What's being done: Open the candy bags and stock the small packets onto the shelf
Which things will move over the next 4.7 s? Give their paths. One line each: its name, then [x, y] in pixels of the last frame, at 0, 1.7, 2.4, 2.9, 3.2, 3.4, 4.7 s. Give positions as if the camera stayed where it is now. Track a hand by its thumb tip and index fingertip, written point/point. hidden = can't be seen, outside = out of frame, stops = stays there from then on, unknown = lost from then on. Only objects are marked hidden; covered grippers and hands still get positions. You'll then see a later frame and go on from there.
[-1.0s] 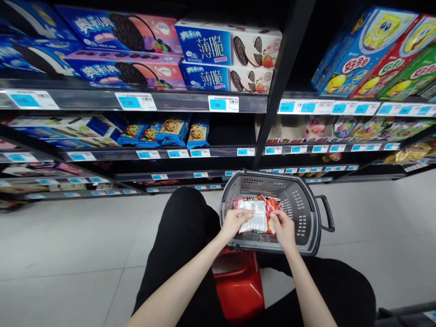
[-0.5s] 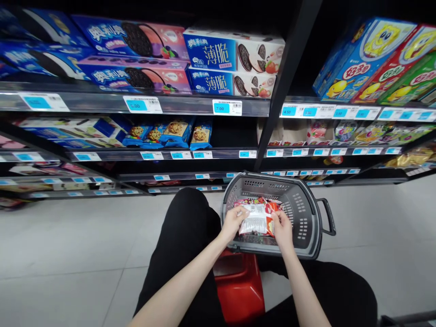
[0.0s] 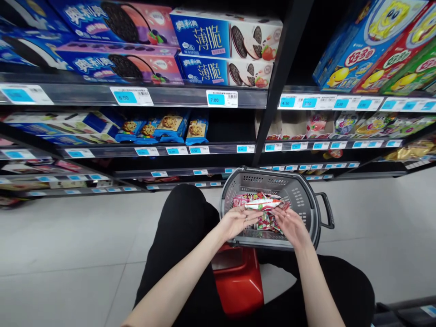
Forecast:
red and white candy bag: [262, 205] [240, 204] hidden hidden hidden hidden hidden
red and white candy bag: hidden [261, 217] [262, 206] [253, 258] [258, 228] [265, 215] [259, 221]
left hand: [248, 216]/[254, 210] [246, 244]/[248, 232] [255, 213]/[247, 194] [260, 239]/[264, 235] [249, 219]/[253, 206] [250, 223]/[247, 196] [250, 213]/[251, 217]
right hand: [284, 211]/[280, 208] [263, 218]/[262, 218] [270, 202]/[276, 205] [265, 239]/[260, 218] [274, 216]/[274, 217] unknown

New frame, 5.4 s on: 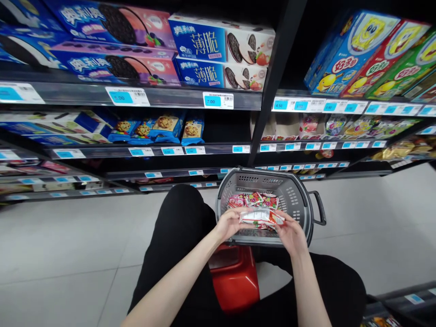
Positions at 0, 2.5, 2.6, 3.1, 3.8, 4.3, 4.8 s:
red and white candy bag: [260, 218] [237, 208] [237, 208] [237, 208] hidden hidden hidden
red and white candy bag: hidden [258, 217] [258, 217] [258, 217] [255, 201] [258, 217] [257, 212]
left hand: [243, 217]/[251, 211] [240, 234]/[242, 226] [240, 235]/[242, 227] [239, 235]/[241, 226] [249, 207]/[244, 197] [251, 216]/[248, 194] [250, 217]/[251, 202]
right hand: [281, 219]/[277, 213] [258, 222]/[259, 219] [258, 223]/[258, 219] [257, 221]/[259, 220] [257, 212]/[258, 215] [268, 220]/[269, 203] [266, 216]/[264, 209]

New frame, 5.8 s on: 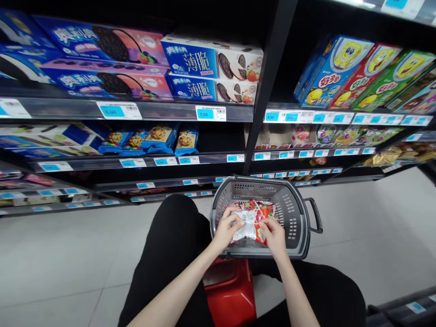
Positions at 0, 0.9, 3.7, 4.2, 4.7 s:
red and white candy bag: [252, 225] [260, 231] [229, 231] stops
left hand: [243, 222]/[241, 226] [242, 228]/[245, 223] [240, 239]/[241, 232] [247, 222]/[241, 206] [249, 233]/[250, 219]
right hand: [261, 223]/[259, 225] [276, 224]/[274, 222] unknown

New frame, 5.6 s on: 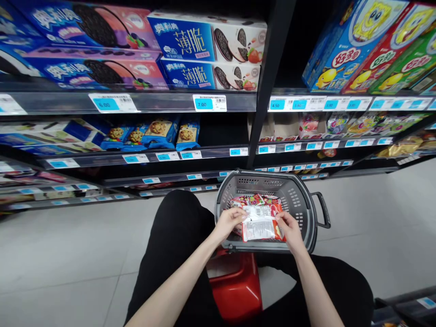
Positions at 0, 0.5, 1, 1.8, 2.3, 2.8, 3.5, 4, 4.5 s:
red and white candy bag: [262, 223] [264, 223] [264, 223] [243, 190] [240, 195] stops
red and white candy bag: hidden hidden hidden hidden hidden [259, 206] [253, 216] [256, 216] [258, 221]
left hand: [247, 217]/[247, 217] [248, 222]/[251, 218] [253, 223]/[247, 232] [237, 254]/[241, 240] unknown
right hand: [276, 217]/[276, 220] [286, 220]/[279, 216] [278, 218]/[277, 220] [246, 189]/[245, 187] [243, 195]/[242, 193] [257, 201]/[253, 200] [263, 227]/[262, 216] [267, 222]/[271, 201] [265, 227]/[266, 210]

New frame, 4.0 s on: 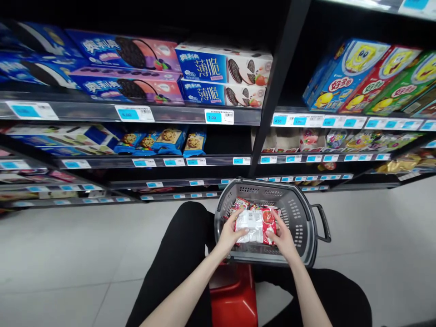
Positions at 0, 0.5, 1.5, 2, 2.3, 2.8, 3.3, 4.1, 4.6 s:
red and white candy bag: [256, 225] [258, 230] [262, 239] [262, 228] [261, 223] [259, 228] [258, 226] [243, 215] [236, 212]
left hand: [249, 231]/[243, 209] [250, 231]/[248, 217] [250, 232]/[251, 234] [244, 231]/[251, 224] [247, 225]/[248, 227] [243, 221]/[244, 227] [244, 222]/[239, 232] [250, 276]/[248, 264] unknown
right hand: [267, 231]/[271, 210] [265, 237]/[266, 219] [271, 231]/[274, 236] [281, 226]/[276, 223] [274, 225]/[274, 229] [267, 230]/[264, 226] [265, 229]/[263, 224] [248, 210]/[250, 213] [235, 208]/[237, 210]

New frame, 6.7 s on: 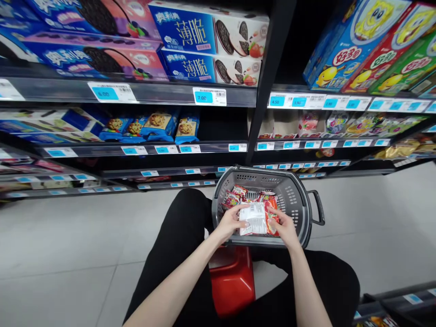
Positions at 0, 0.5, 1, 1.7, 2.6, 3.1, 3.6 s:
red and white candy bag: [258, 219] [255, 218] [254, 219] [256, 214] [230, 211] [236, 205] [241, 198]
left hand: [249, 226]/[249, 207] [245, 214]/[245, 215] [243, 212]/[240, 215] [245, 214]/[244, 220] [225, 200]/[226, 200] [234, 202]/[236, 204] [245, 210]/[245, 215]
right hand: [269, 219]/[268, 207] [266, 214]/[265, 217] [267, 214]/[268, 215] [271, 215]/[270, 218] [227, 218]/[226, 216] unknown

